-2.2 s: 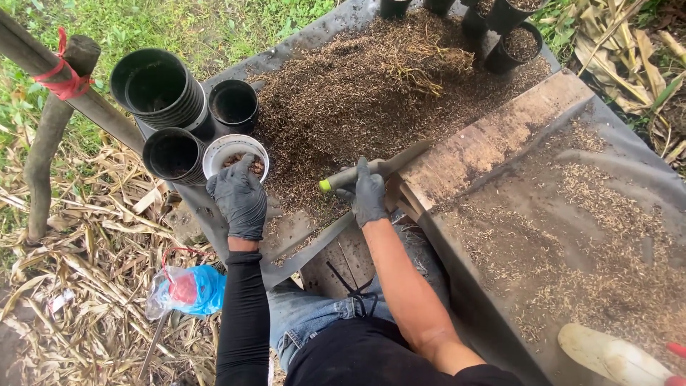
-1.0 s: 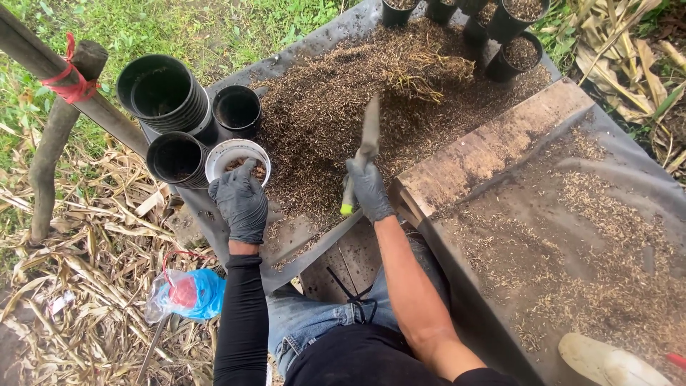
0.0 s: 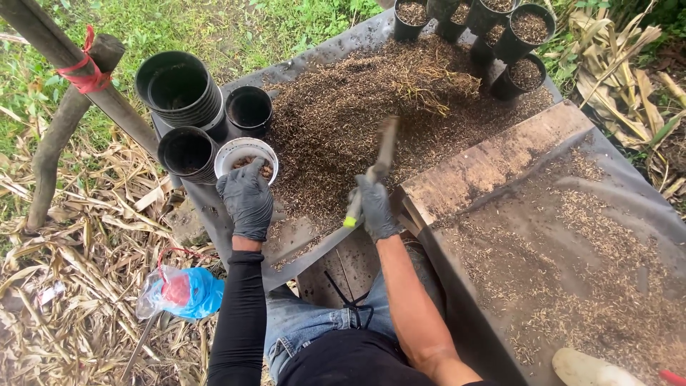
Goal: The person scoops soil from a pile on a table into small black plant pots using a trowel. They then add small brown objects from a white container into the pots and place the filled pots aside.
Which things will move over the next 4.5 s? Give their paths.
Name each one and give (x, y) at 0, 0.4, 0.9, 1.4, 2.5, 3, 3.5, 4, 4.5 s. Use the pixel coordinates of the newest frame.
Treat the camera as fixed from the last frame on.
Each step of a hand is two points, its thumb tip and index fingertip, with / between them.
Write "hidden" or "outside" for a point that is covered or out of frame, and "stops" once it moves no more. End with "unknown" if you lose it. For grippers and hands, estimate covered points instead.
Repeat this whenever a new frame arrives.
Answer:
metal trowel with green-tipped handle: (377, 172) (383, 171) (373, 174) (335, 223) (340, 147) (304, 167) (294, 123) (369, 118) (353, 168)
right hand: (356, 174)/(351, 187) (365, 172)/(362, 183) (355, 193)/(354, 194) (347, 233)/(344, 218) (340, 171)/(347, 151) (305, 185)/(305, 164) (288, 131)/(293, 116) (366, 121)/(362, 118) (355, 166)/(347, 170)

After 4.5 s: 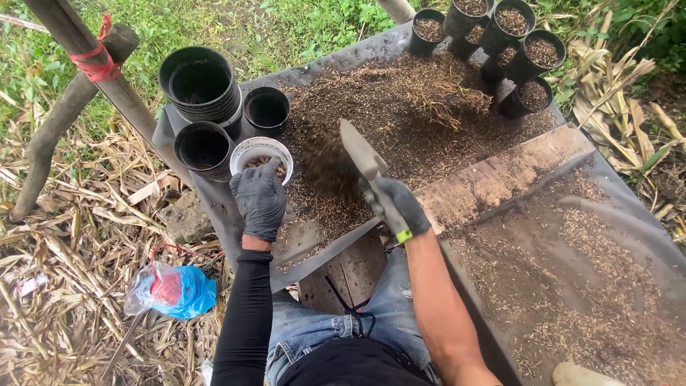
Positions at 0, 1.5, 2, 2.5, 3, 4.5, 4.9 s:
metal trowel with green-tipped handle: (372, 174) (377, 179) (346, 207) (345, 219) (365, 174) (403, 167) (384, 201)
right hand: (375, 172)/(365, 175) (392, 192)/(385, 174) (360, 213)/(350, 202) (358, 226)/(348, 211) (375, 187)/(374, 168) (425, 173)/(417, 171) (397, 194)/(386, 196)

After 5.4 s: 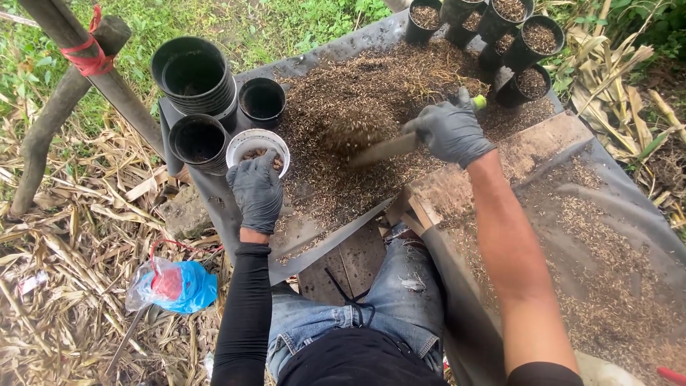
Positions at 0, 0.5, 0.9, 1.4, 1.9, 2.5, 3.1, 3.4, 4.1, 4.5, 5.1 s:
metal trowel with green-tipped handle: (407, 142) (412, 128) (392, 177) (389, 135) (384, 136) (365, 161) (344, 187) (366, 142) (353, 153) (395, 156) (416, 115)
right hand: (427, 135)/(408, 134) (434, 121)/(416, 117) (410, 165)/(395, 172) (416, 133)/(396, 131) (410, 133)/(394, 127) (394, 162)/(380, 156) (362, 183)/(352, 177) (391, 141)/(378, 136) (363, 160)/(360, 152) (407, 160)/(400, 154) (428, 122)/(424, 105)

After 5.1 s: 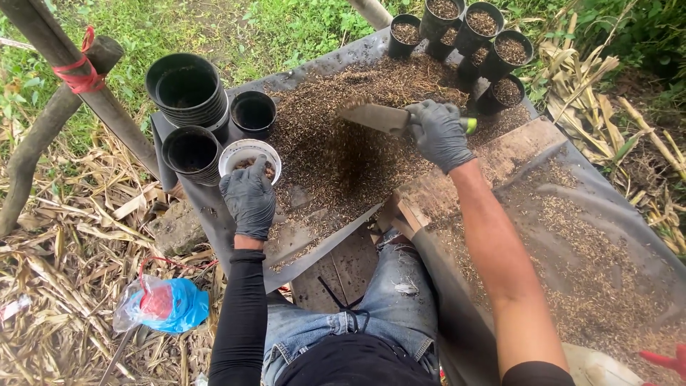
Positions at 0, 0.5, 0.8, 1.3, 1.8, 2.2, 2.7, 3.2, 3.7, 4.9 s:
metal trowel with green-tipped handle: (401, 122) (421, 134) (435, 161) stops
left hand: (262, 176)/(265, 157) (294, 169)/(285, 142) (348, 145)/(332, 105) (338, 113)/(348, 117) (336, 72)/(355, 77) (387, 126)/(384, 96) (356, 106)/(359, 107) (339, 92)/(334, 90) (338, 109)/(332, 108) (351, 109)/(357, 99)
right hand: (413, 129)/(408, 113) (402, 155)/(404, 152) (415, 171)/(416, 177) (419, 172)/(422, 177) (425, 169)/(422, 180) (418, 174)/(420, 180) stops

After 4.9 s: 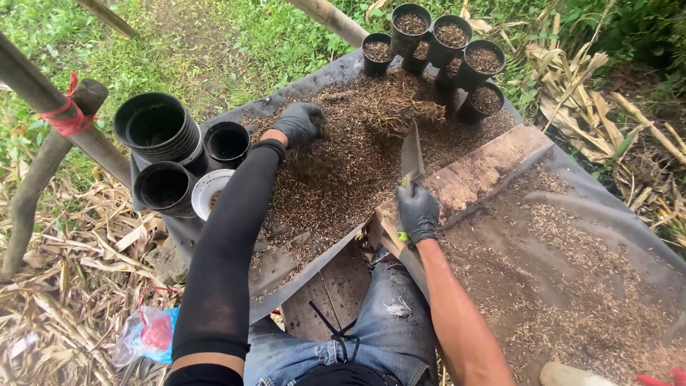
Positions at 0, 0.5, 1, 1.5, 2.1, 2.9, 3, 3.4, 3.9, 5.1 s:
left hand: (321, 133)/(328, 122) (289, 104)/(301, 103) (314, 148)/(321, 145) (293, 162)/(290, 125) (279, 139)/(285, 124) (283, 136)/(286, 137) (288, 149)/(296, 130) (300, 147)/(306, 144) (300, 120)/(314, 113) (281, 142)/(293, 137)

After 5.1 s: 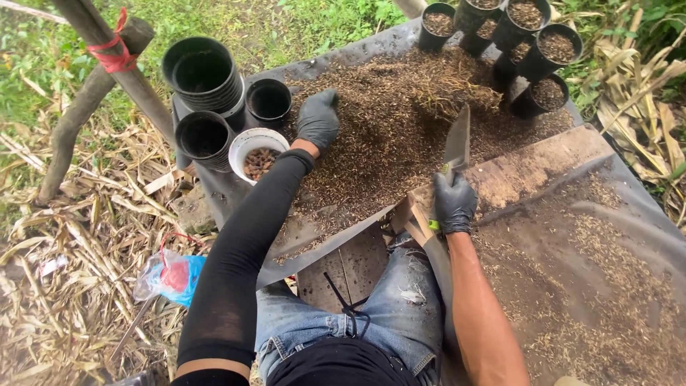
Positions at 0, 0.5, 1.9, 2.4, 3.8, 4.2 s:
metal trowel with green-tipped handle: (452, 164) (451, 164) (453, 167) (453, 165) (360, 237) (357, 223)
small black plastic pot: (268, 101) hidden (328, 100) (293, 229) (291, 208) (292, 209)
left hand: (324, 108)/(338, 105) (281, 92)/(290, 54) (352, 121)/(342, 57) (313, 245)/(293, 216) (313, 220)/(268, 197) (312, 220)/(271, 198)
right hand: (438, 172)/(438, 184) (438, 172)/(437, 188) (441, 175)/(438, 188) (428, 175)/(435, 182) (371, 251)/(377, 239) (361, 233)/(366, 224)

